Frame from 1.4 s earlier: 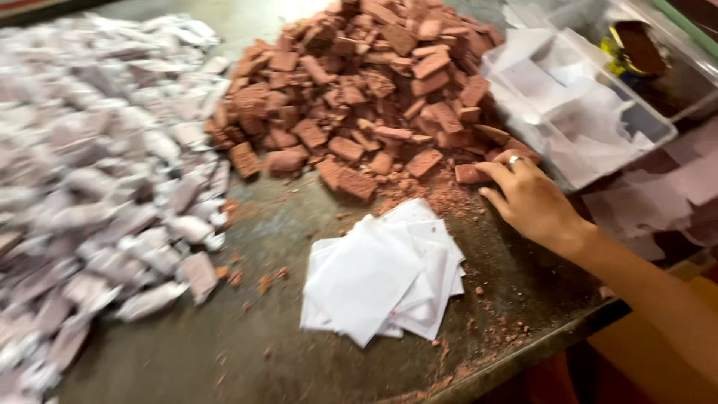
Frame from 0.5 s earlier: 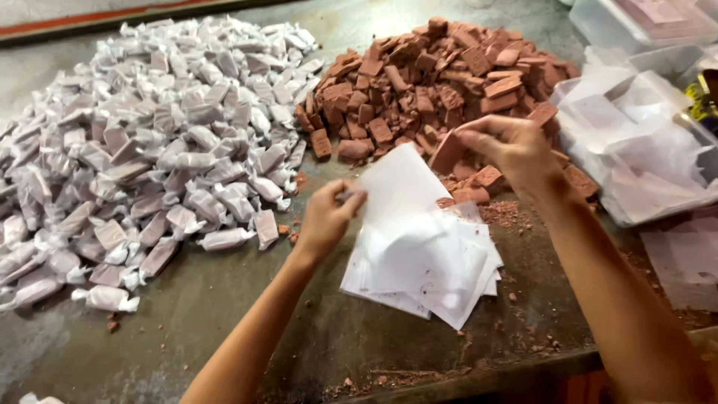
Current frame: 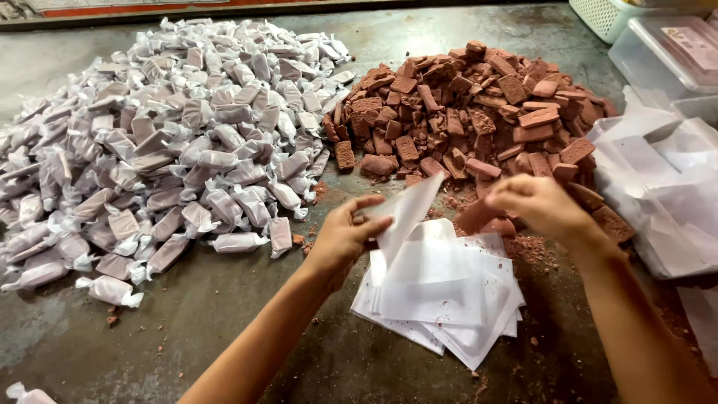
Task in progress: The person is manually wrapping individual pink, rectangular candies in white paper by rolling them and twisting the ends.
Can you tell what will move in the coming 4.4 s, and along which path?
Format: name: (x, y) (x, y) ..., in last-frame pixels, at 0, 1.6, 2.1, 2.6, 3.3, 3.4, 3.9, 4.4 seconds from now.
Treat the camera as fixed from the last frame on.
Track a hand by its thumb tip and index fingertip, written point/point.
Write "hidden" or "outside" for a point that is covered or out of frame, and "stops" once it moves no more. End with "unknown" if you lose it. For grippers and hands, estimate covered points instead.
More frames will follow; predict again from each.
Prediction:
pink rectangular candy: (476, 215) (420, 186) stops
pink rectangular candy: hidden hidden hidden hidden (471, 211) (470, 216) (393, 244) (411, 249)
white paper wrapper: (404, 219) (440, 229) (426, 247) (432, 250) (406, 244) (404, 243) (388, 244) (410, 246)
right hand: (491, 203)/(486, 207) (448, 227)/(440, 198) (429, 242)/(422, 211) (446, 221)/(458, 227) (467, 224)/(471, 186) (465, 224)/(479, 202) (419, 247)/(417, 217) (424, 249)/(418, 244)

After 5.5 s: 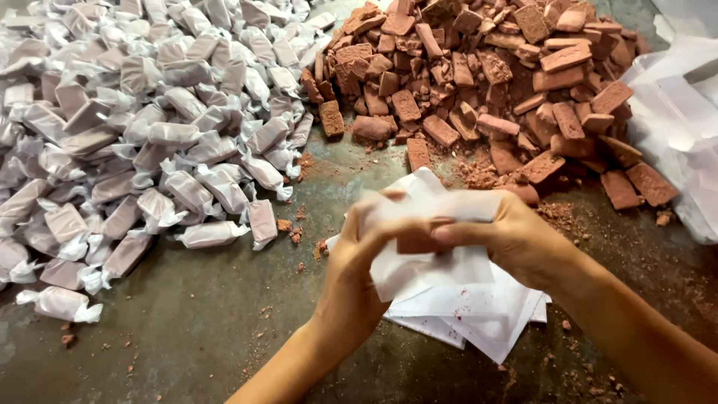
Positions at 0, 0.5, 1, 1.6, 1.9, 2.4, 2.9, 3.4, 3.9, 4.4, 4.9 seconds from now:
pink rectangular candy: (418, 154) (418, 154) (418, 154) (418, 154) (418, 154) (456, 161) (473, 153) (428, 236) (423, 231) stops
pink rectangular candy: (422, 237) (416, 235) (423, 236) (419, 229) (420, 222) hidden hidden hidden hidden hidden hidden
white paper wrapper: (426, 238) (412, 224) (423, 236) (419, 229) (420, 222) hidden hidden hidden hidden hidden hidden
white paper wrapper: hidden hidden hidden (395, 203) (395, 203) (399, 207) (360, 186) (407, 241) (423, 221) (417, 240) (424, 228)
left hand: (419, 259)/(410, 219) (411, 245)/(388, 222) (429, 259)/(423, 234) (402, 235)/(395, 262) (385, 241)/(388, 224) (367, 220)/(356, 214) (360, 213)/(348, 219) (412, 243)/(416, 227) (410, 241)/(413, 232) (420, 252)/(419, 245) (420, 254)/(418, 245)
right hand: (441, 235)/(429, 223) (423, 254)/(417, 185) (447, 218)/(443, 228) (460, 211)/(462, 214) (452, 199)/(447, 197) (464, 175)/(460, 162) (486, 157)/(476, 146) (460, 213)/(433, 170) (465, 219)/(432, 195) (442, 214)/(455, 244) (446, 234)/(449, 239)

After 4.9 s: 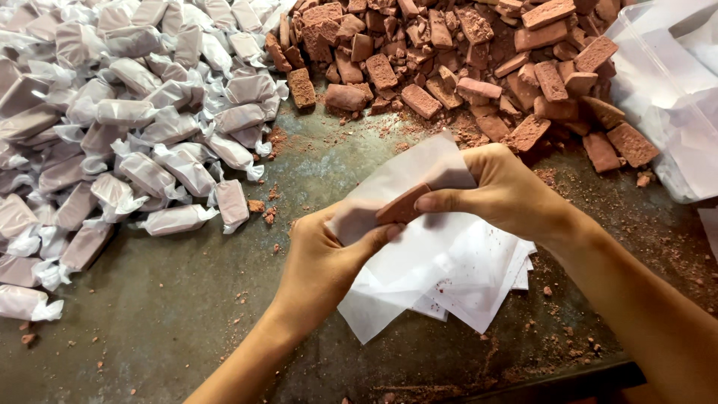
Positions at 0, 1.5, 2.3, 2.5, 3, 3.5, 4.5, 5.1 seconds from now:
pink rectangular candy: (404, 205) (404, 217) (415, 204) (426, 205) hidden hidden hidden hidden
pink rectangular candy: (497, 160) (497, 160) (497, 160) (497, 160) (497, 160) (490, 150) (405, 196) (398, 201)
white paper wrapper: (404, 202) (411, 212) (414, 205) (421, 208) hidden hidden hidden hidden
white paper wrapper: hidden hidden hidden hidden (392, 266) (398, 261) (387, 197) (404, 211)
left hand: (399, 230)/(398, 220) (398, 226)/(396, 215) (383, 217)/(386, 212) (396, 226)/(374, 240) (375, 259)/(346, 237) (366, 250)/(354, 235) (397, 225)/(366, 162) (383, 206)/(382, 185)
right hand: (426, 207)/(430, 212) (419, 207)/(414, 151) (437, 170)/(443, 171) (436, 190)/(457, 182) (504, 148)/(500, 148) (505, 158)/(506, 152) (424, 191)/(428, 191) (422, 205)/(425, 201)

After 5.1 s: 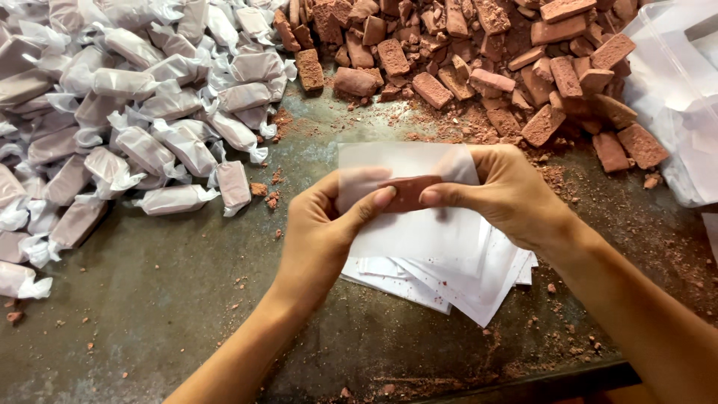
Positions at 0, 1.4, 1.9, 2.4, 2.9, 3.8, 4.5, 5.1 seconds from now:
pink rectangular candy: (409, 193) (412, 210) (424, 191) (436, 224) hidden hidden hidden hidden
pink rectangular candy: hidden hidden hidden hidden (534, 86) (424, 172) (413, 187) (410, 189)
white paper wrapper: (411, 204) (412, 210) (425, 191) (437, 224) hidden hidden hidden hidden
white paper wrapper: hidden hidden hidden hidden (417, 212) (396, 168) (415, 187) (416, 188)
left hand: (390, 197)/(389, 176) (407, 217)/(399, 196) (405, 223)/(408, 173) (430, 254)/(408, 250) (370, 207)/(368, 202) (366, 184)/(361, 192) (397, 204)/(390, 187) (397, 202)/(378, 213)
right hand: (429, 199)/(432, 194) (431, 217)/(427, 195) (454, 162)/(463, 160) (434, 183)/(449, 176) (551, 96)/(562, 82) (451, 170)/(454, 162) (431, 198)/(432, 193) (443, 189)/(446, 197)

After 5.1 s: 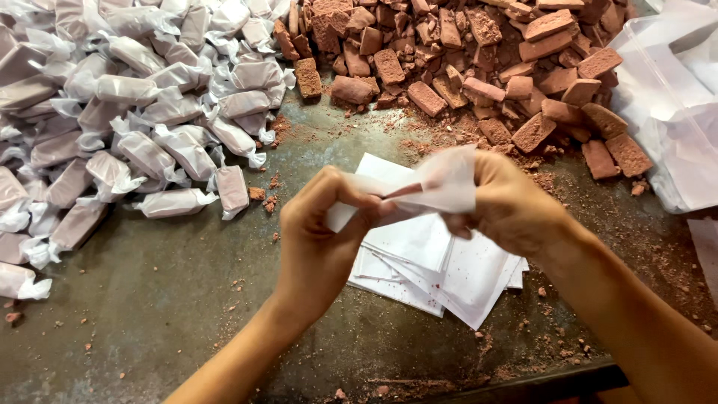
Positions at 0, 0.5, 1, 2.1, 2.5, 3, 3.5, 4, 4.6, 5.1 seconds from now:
pink rectangular candy: (404, 194) (404, 221) (414, 199) hidden hidden hidden hidden hidden hidden hidden
pink rectangular candy: (484, 89) (484, 89) (484, 89) (482, 105) (474, 117) (412, 181) (405, 188) (398, 186) (406, 196) (392, 201)
white paper wrapper: (409, 193) (404, 221) (414, 199) hidden hidden hidden hidden hidden hidden hidden
white paper wrapper: hidden hidden hidden (403, 217) (396, 208) (408, 159) (407, 173) (398, 176) (409, 195) (391, 193)
left hand: (391, 206)/(372, 216) (407, 226)/(408, 207) (392, 221)/(398, 193) (364, 214)/(347, 208) (359, 197)/(343, 198) (361, 180)/(355, 183) (384, 198)/(382, 182) (384, 201)/(374, 161) (390, 210)/(378, 156) (382, 198)/(367, 209)
right hand: (436, 194)/(439, 202) (426, 205)/(422, 206) (441, 171)/(445, 173) (482, 134)/(498, 96) (491, 126)/(488, 112) (440, 172)/(438, 170) (432, 187)/(461, 97) (429, 184)/(420, 202) (427, 199)/(420, 192) (429, 213)/(407, 185)

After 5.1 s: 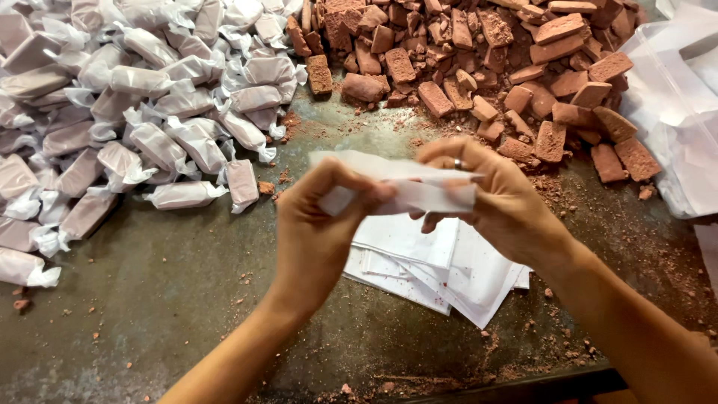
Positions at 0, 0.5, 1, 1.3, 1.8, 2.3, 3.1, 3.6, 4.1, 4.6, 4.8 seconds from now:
pink rectangular candy: (404, 194) (420, 197) (429, 197) (363, 85) hidden hidden hidden hidden hidden hidden hidden
pink rectangular candy: hidden hidden hidden hidden (509, 121) (504, 128) (520, 143) stops
white paper wrapper: (402, 187) (420, 197) (428, 197) (368, 77) hidden hidden hidden hidden hidden hidden hidden
stack of white paper sheets: (440, 252) (440, 252) (440, 252) (440, 252) (440, 252) (440, 252) (440, 293) (442, 296) (451, 266) (339, 258) (256, 270)
left hand: (394, 192)/(379, 202) (416, 223)/(412, 201) (405, 209)/(396, 234) (352, 175)/(356, 173) (349, 185)/(346, 195) (376, 204)/(361, 186) (473, 284)/(458, 157) (453, 283)/(416, 223) (457, 165)/(477, 145) (325, 180)/(320, 175) (250, 218)/(247, 211)
right hand: (441, 208)/(418, 180) (453, 195)/(449, 183) (460, 182)/(473, 181) (482, 122)/(471, 133) (525, 145)/(516, 114) (499, 136)/(495, 101) (581, 156)/(573, 141) (691, 279)/(684, 251) (693, 289)/(690, 259) (583, 303)/(579, 251) (462, 342)/(461, 270)

